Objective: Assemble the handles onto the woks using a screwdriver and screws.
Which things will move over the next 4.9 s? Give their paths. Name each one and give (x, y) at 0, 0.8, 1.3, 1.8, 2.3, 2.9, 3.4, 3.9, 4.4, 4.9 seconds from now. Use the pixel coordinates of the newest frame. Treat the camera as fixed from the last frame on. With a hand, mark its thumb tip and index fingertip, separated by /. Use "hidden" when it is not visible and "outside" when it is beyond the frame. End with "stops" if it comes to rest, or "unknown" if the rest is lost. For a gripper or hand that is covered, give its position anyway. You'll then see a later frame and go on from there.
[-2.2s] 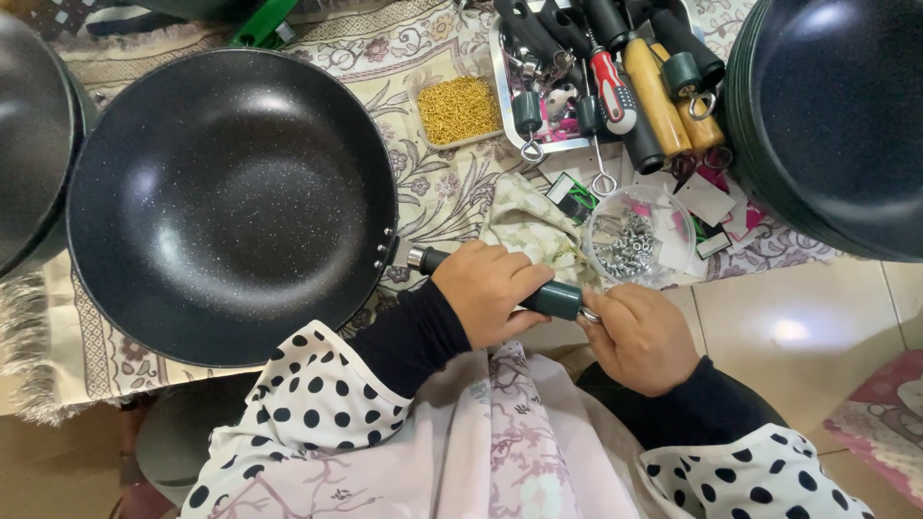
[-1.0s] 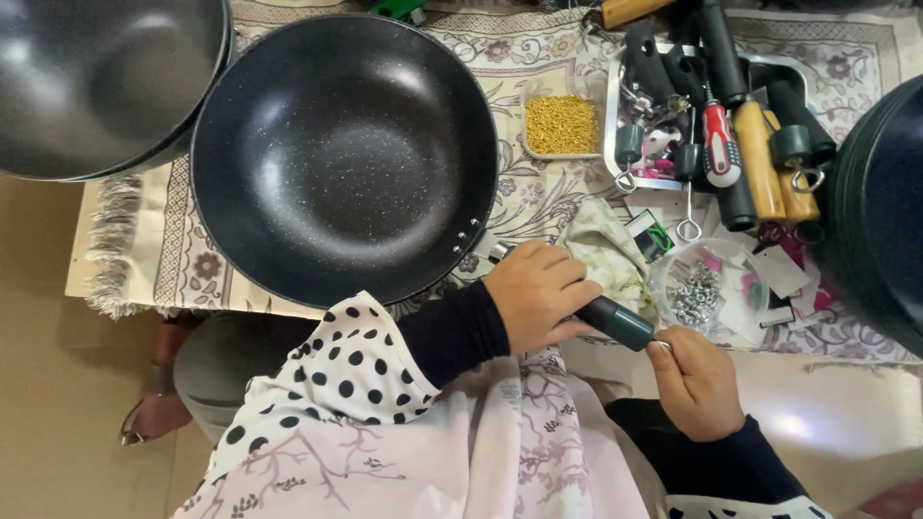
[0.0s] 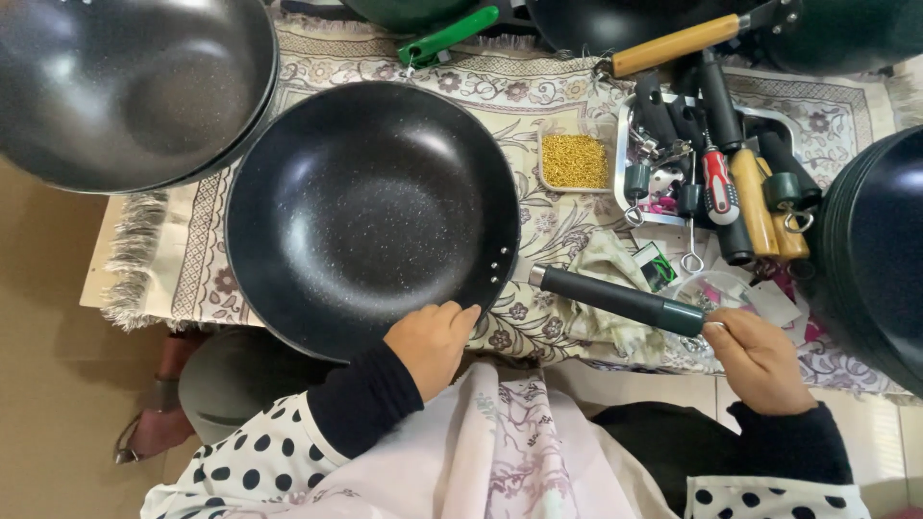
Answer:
black speckled wok with dark green handle: (372, 221) (386, 247) (388, 237) (367, 235) (361, 237) (356, 215) stops
short gold ball chain: hidden hidden hidden hidden (593, 151) (652, 137) (694, 154) (688, 159) (727, 208) (775, 254)
left hand: (459, 329)/(475, 309) (524, 333)/(534, 289) (569, 265)/(596, 215) (558, 260)/(581, 236) (561, 266)/(582, 244) (583, 206)/(586, 190) (654, 157)/(694, 161) (654, 192)/(684, 180) (731, 220)/(760, 170) (788, 244)/(793, 244)
right hand: (712, 326)/(701, 338) (697, 216)/(689, 231) (678, 205)/(688, 189) (591, 166)/(584, 169) (592, 163)/(592, 162) (662, 123)/(654, 113) (723, 96)/(718, 92) (717, 96)/(717, 94) (720, 205)/(720, 199) (757, 262)/(744, 258)

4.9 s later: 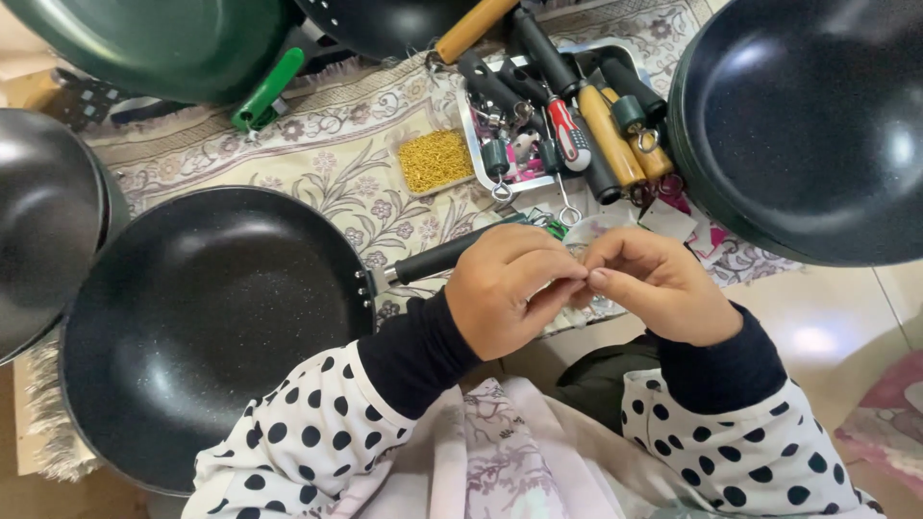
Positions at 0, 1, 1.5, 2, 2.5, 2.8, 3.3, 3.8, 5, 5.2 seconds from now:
short gold ball chain: (587, 275) (588, 307) (590, 307) (589, 282) (549, 271) (559, 283) (543, 295) stops
green and black hang tag: hidden (650, 271) (638, 257) (618, 263) (561, 296) (548, 309) (548, 325) stops
left hand: (583, 272)/(583, 273) (577, 323)/(572, 316) (593, 321)/(580, 313) (583, 289)/(590, 242) (538, 285)/(544, 261) (534, 295)/(542, 268) (535, 303)/(543, 272) stops
right hand: (586, 279)/(575, 278) (662, 282)/(673, 252) (651, 263)/(666, 270) (648, 286)/(642, 280) (622, 301)/(604, 276) (596, 294)/(573, 284) (566, 303)/(547, 307) stops

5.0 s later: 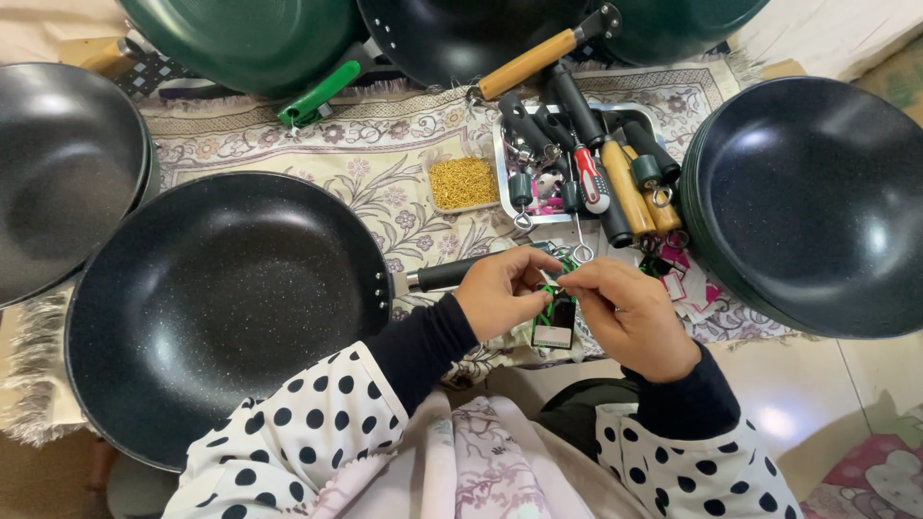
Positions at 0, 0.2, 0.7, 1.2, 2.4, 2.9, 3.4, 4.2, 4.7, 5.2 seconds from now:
short gold ball chain: (554, 281) (553, 282) (550, 282) (554, 284) (580, 287) (587, 287) (596, 306) (587, 283) (566, 273) (559, 274)
green and black hang tag: (554, 319) (553, 319) (550, 317) (547, 316) (583, 294) (581, 301) (582, 321) (584, 305) (573, 295) (566, 298)
left hand: (547, 297)/(557, 266) (546, 297)/(557, 267) (544, 295)/(553, 261) (544, 294)/(549, 255) (556, 284)/(561, 283) (550, 268)/(554, 262) (575, 301)/(577, 299) (577, 279)/(583, 267) (545, 295)/(550, 285) (555, 291)/(567, 286)
right hand: (580, 282)/(560, 284) (578, 283)/(560, 283) (572, 286)/(555, 286) (564, 293)/(554, 265) (608, 303)/(597, 277) (620, 304)/(612, 293) (637, 304)/(625, 301) (592, 295)/(595, 291) (582, 266)/(582, 266) (560, 272)/(563, 266)

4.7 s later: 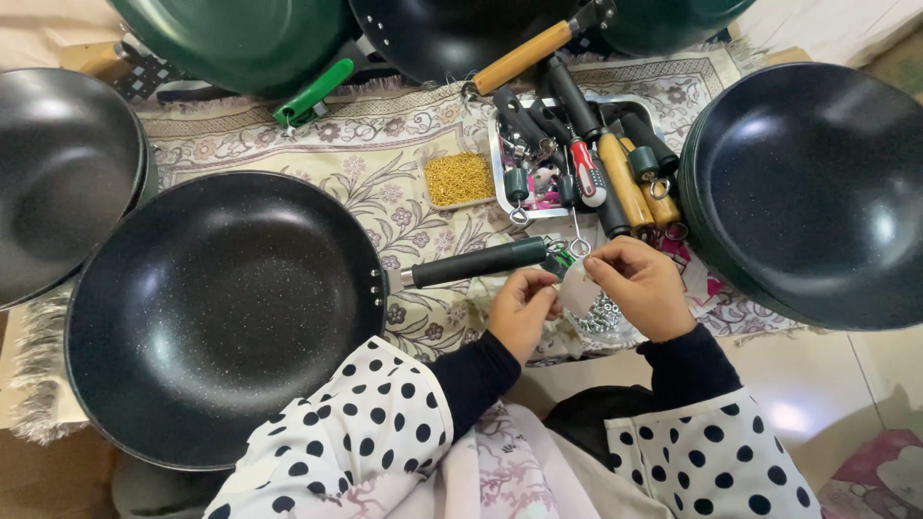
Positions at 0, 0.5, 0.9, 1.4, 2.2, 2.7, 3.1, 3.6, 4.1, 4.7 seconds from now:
short gold ball chain: (571, 268) (564, 269) (560, 248) (560, 248) (552, 247) (559, 241) (562, 242) (569, 247) (582, 248) (584, 242)
green and black hang tag: (578, 290) (571, 293) (559, 275) (555, 275) (552, 276) (557, 269) (551, 264) (554, 273) (562, 267) (563, 275)
left hand: (550, 290)/(555, 281) (560, 286)/(573, 281) (558, 228)/(564, 235) (560, 241)/(565, 241) (547, 245)/(549, 245) (550, 235)/(548, 233) (553, 228)/(545, 228) (571, 239)/(566, 236) (572, 236)/(586, 228) (577, 241)/(588, 229)
right hand: (587, 261)/(587, 261) (565, 267)/(568, 261) (562, 258)/(564, 253) (557, 260)/(561, 257) (554, 261)/(552, 256) (574, 258)/(567, 248) (587, 275)/(569, 251) (567, 267)/(569, 248) (589, 253)/(590, 245) (586, 250)/(586, 245)

